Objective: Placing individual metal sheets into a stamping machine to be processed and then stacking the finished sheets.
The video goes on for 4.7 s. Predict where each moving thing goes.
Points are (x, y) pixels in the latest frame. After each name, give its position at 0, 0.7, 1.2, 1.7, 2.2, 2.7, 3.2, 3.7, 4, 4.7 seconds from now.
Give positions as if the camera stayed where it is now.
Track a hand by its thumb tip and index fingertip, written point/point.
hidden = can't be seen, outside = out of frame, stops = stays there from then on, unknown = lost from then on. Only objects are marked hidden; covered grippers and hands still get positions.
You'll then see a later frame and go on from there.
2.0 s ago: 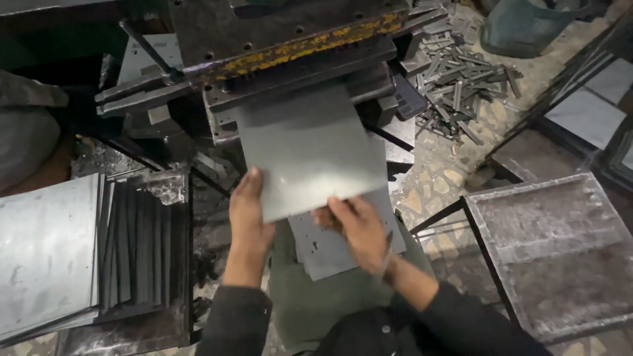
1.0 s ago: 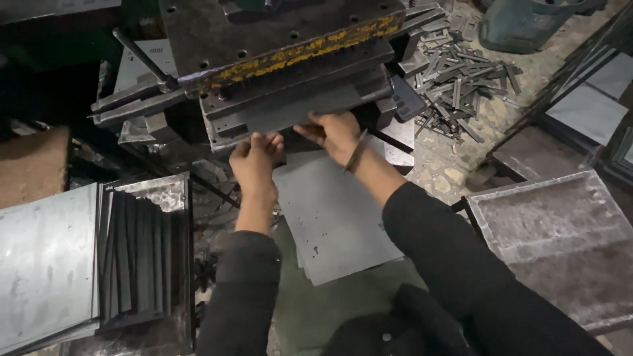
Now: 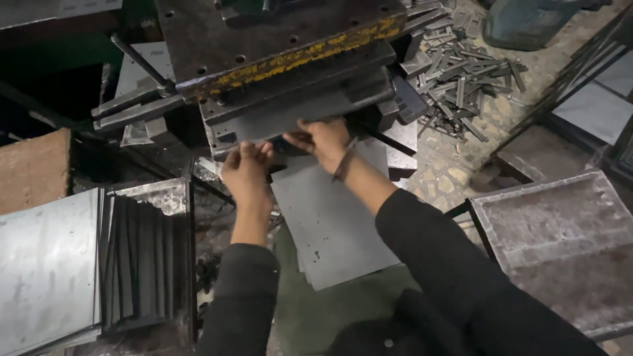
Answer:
square grey metal sheet: (292, 116) (301, 112) (304, 112) (349, 189) (334, 222) stops
square grey metal sheet: (44, 269) (44, 269) (63, 266) (49, 258) (283, 202) (292, 114) (292, 111) (299, 111) (300, 112) (317, 137)
left hand: (240, 145)/(244, 144) (107, 189)/(119, 186) (125, 279)/(80, 281) (65, 300)/(54, 288) (235, 247)/(241, 237) (243, 143)/(250, 147) (242, 141)/(252, 141) (252, 149)/(271, 154) (218, 190)/(234, 193) (106, 266)/(77, 261)
right hand: (299, 118)/(303, 122) (313, 117)/(311, 122) (313, 112)/(309, 114) (377, 252)/(373, 255) (344, 284)/(332, 260) (318, 127)/(327, 126) (314, 114)/(314, 117) (323, 111)/(322, 116) (325, 111)/(324, 116) (338, 184)/(329, 178)

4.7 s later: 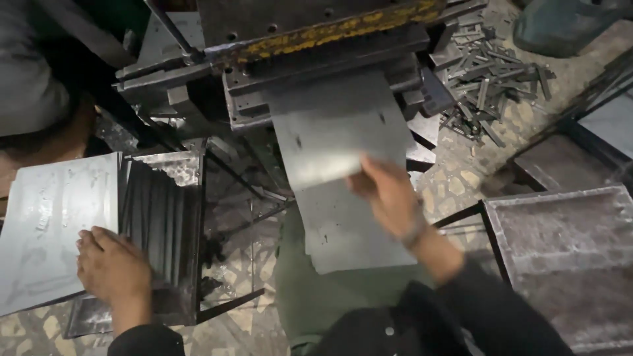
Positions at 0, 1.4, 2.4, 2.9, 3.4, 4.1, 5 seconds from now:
square grey metal sheet: (338, 129) (351, 216) stops
square grey metal sheet: (61, 227) (47, 251) (299, 198) (319, 129) (313, 108) (324, 106) (329, 102)
square grey metal sheet: hidden hidden (8, 254) (8, 254) (8, 254) (8, 254) (56, 255)
left hand: (121, 237)/(94, 230) (119, 249)/(69, 267) (255, 261)/(264, 246) (279, 154)/(270, 167) (265, 130)/(275, 135) (257, 145)/(267, 151) (136, 275)/(92, 258)
right hand: (354, 177)/(346, 170) (367, 272)/(360, 285) (333, 283)/(325, 260) (343, 152)/(348, 159) (330, 114)/(332, 116) (343, 108)/(345, 110) (348, 105)/(344, 107)

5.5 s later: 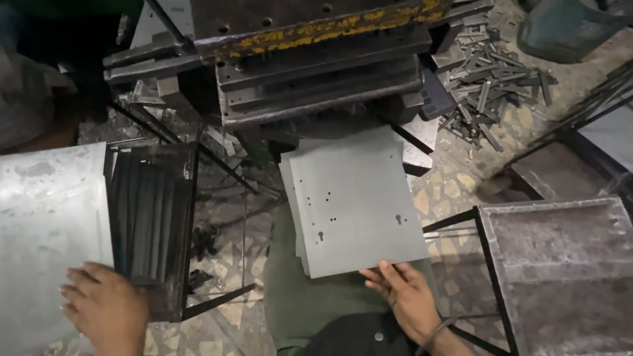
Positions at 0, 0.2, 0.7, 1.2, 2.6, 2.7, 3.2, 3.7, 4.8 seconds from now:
square grey metal sheet: (47, 242) (3, 232) (35, 230) (24, 229) (12, 258) (17, 256) (44, 279) (197, 200) (325, 93)
left hand: (120, 287)/(83, 266) (51, 269)/(33, 269) (68, 242)/(20, 237) (90, 226)/(50, 229) (65, 233)/(33, 242) (63, 234)/(35, 243) (12, 316)/(11, 337) (169, 240)/(181, 235) (268, 119)/(272, 121)
right hand: (385, 264)/(378, 270) (386, 266)/(376, 279) (364, 263)/(356, 274) (344, 267)/(338, 279) (168, 243)/(161, 241) (163, 248)/(153, 244) (237, 233)/(226, 229) (302, 266)/(289, 250) (337, 98)/(340, 102)

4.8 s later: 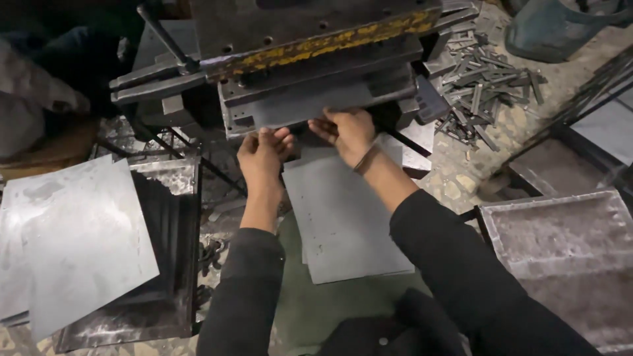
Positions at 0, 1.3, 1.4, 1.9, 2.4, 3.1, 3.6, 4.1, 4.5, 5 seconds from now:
square grey metal sheet: (312, 104) (323, 107) (323, 104) (360, 203) (349, 226) stops
square grey metal sheet: (87, 242) (83, 243) (83, 243) (82, 242) (242, 221) (309, 119) (308, 110) (320, 108) stops
square grey metal sheet: (15, 247) (15, 247) (15, 247) (15, 247) (15, 247) (15, 247) (15, 247) (15, 247) (15, 247) (59, 266)
left hand: (259, 130)/(263, 132) (158, 253)/(126, 237) (156, 252)/(126, 236) (148, 261)/(115, 243) (150, 282)/(180, 260) (268, 140)/(264, 153) (266, 131)/(276, 134) (246, 146)/(255, 151) (67, 228)/(58, 256) (156, 244)/(96, 240)
right hand: (326, 107)/(330, 111) (341, 107)/(338, 109) (342, 106)/(337, 108) (390, 263)/(383, 267) (346, 287)/(333, 268) (328, 128)/(333, 134) (323, 110)/(324, 115) (335, 107)/(337, 111) (337, 109)/(334, 114) (338, 104)/(333, 107)

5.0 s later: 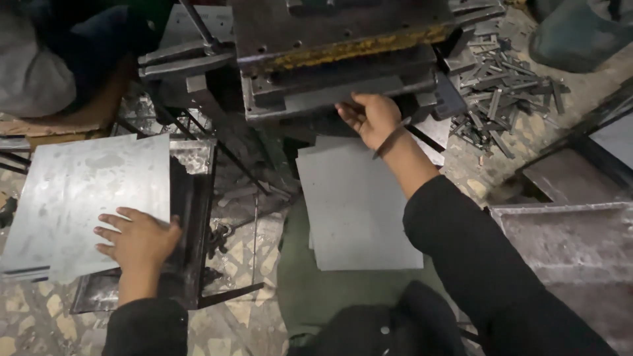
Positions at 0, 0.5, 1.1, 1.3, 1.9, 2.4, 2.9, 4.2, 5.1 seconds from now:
square grey metal sheet: (341, 93) (368, 180) (367, 204) (367, 204) (367, 204) (367, 204) (367, 204) hidden hidden
square grey metal sheet: (104, 203) (94, 214) (343, 133) (332, 107) (328, 92) (343, 97) (341, 99) (361, 211) (361, 211)
square grey metal sheet: hidden hidden (78, 203) (78, 203) (78, 203) (78, 203) (78, 203) (335, 148) (335, 92)
left hand: (173, 219)/(118, 210) (74, 274)/(73, 258) (283, 147)/(291, 149) (278, 123)/(280, 129) (276, 118)/(279, 121) (283, 123)/(294, 127) (108, 200)/(72, 206) (275, 168)/(289, 168) (279, 118)/(287, 120)
right hand: (356, 95)/(351, 98) (398, 248)/(390, 250) (371, 183)/(365, 188) (352, 125)/(351, 135) (345, 101)/(346, 105) (360, 98)/(364, 105) (362, 101)/(357, 104) (366, 214)/(353, 215) (349, 102)/(352, 108)

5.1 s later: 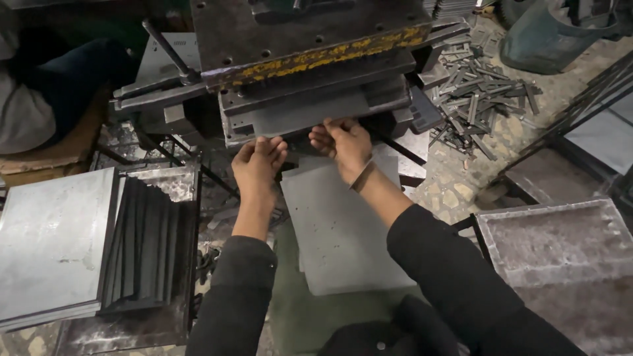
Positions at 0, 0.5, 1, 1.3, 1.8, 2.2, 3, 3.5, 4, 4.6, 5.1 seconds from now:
square grey metal sheet: (310, 112) (317, 113) (318, 112) (321, 112) (320, 115) (356, 212) (366, 217) (356, 214) (358, 219) (358, 219) (363, 220)
left hand: (257, 138)/(266, 139) (266, 137)/(275, 140) (277, 171)/(289, 174) (261, 247)/(271, 244) (252, 287)/(262, 281) (261, 252)/(271, 248) (341, 182)/(320, 181) (305, 138)/(305, 157) (296, 196)/(310, 201) (300, 146)/(304, 162) (212, 192)/(202, 173)
right hand: (327, 118)/(331, 123) (336, 115)/(338, 122) (337, 116)/(336, 131) (342, 117)/(338, 131) (334, 123)/(327, 127) (381, 275)/(367, 290) (401, 218)/(404, 213) (388, 175)/(405, 184) (414, 203)/(410, 205) (416, 177)/(402, 173) (439, 207)/(428, 207)

